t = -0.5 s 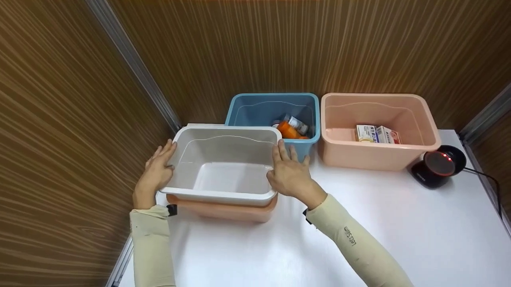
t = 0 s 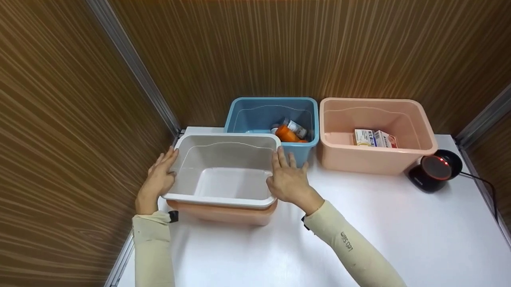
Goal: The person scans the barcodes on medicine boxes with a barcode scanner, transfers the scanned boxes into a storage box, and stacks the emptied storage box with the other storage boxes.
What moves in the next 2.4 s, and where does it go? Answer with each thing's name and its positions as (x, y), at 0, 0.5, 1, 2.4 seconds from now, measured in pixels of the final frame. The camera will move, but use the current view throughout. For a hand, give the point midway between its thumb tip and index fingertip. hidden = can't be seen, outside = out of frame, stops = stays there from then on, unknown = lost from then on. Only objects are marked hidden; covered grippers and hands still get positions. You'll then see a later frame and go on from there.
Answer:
left hand: (180, 159) (181, 163) (183, 165) (282, 180)
right hand: (275, 161) (275, 165) (275, 168) (336, 179)

